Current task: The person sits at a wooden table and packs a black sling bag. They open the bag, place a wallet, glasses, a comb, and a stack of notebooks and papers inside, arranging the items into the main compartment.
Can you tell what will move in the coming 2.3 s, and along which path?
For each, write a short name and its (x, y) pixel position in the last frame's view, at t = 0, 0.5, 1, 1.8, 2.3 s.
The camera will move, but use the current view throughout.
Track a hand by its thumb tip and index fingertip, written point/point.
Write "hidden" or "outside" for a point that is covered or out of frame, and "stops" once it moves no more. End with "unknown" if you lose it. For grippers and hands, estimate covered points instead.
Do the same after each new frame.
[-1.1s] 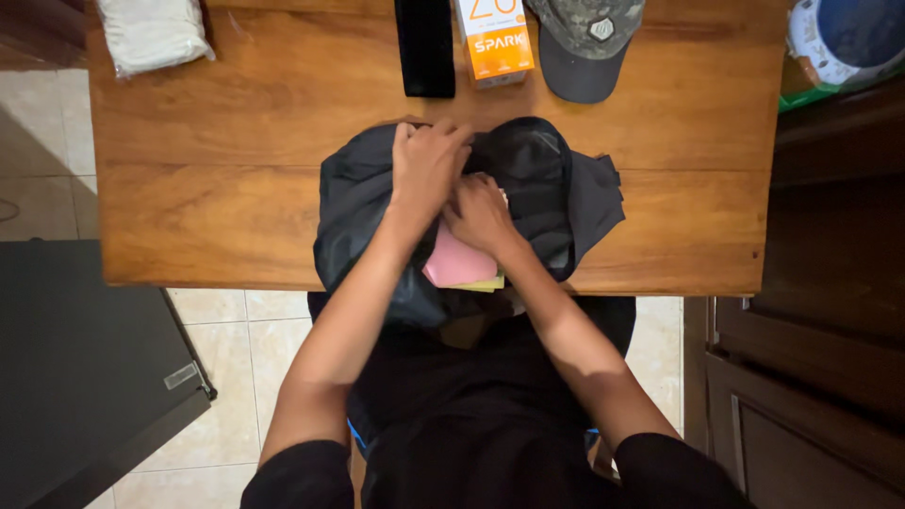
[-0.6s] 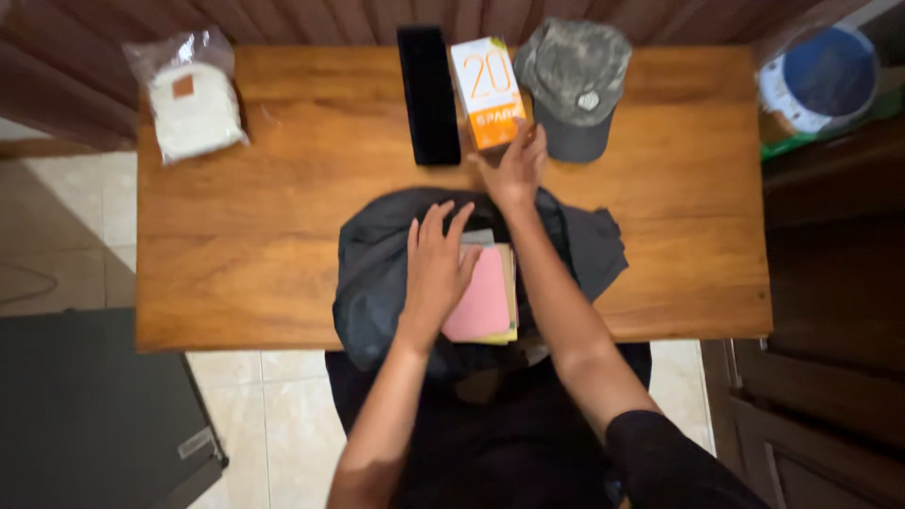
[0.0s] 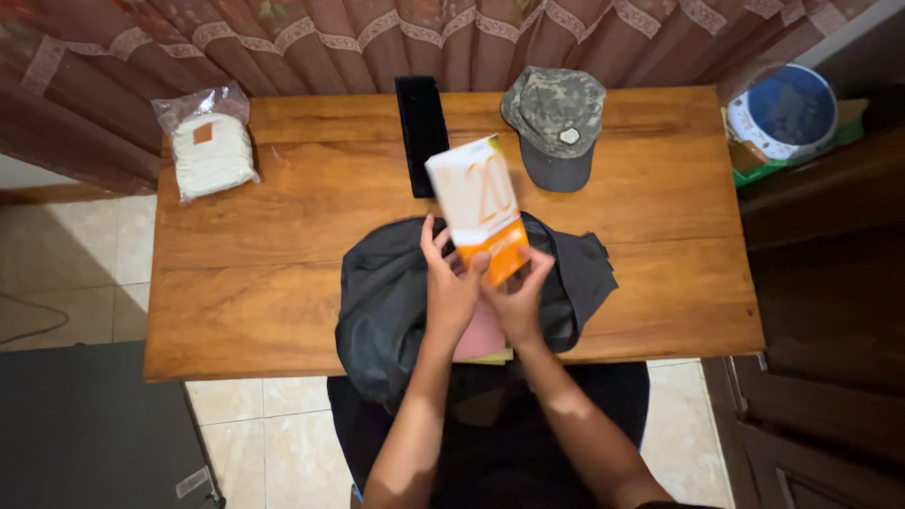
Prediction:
orange and white phone box: (479, 208) (514, 352) (518, 359) (438, 336) (442, 337)
black sling bag: (452, 301) (452, 301) (448, 323) (431, 338) (433, 333)
stack of pink and yellow notebooks: (482, 328) (482, 328) (482, 328) (447, 379) (446, 376)
left hand: (485, 251)/(437, 213) (487, 342)/(496, 299) (417, 367)/(381, 333) (363, 363)/(351, 348) (398, 377)/(376, 346)
right hand: (479, 279)/(521, 252) (549, 308)/(549, 262) (579, 328)/(585, 292) (468, 383)/(486, 317) (467, 354)/(476, 318)

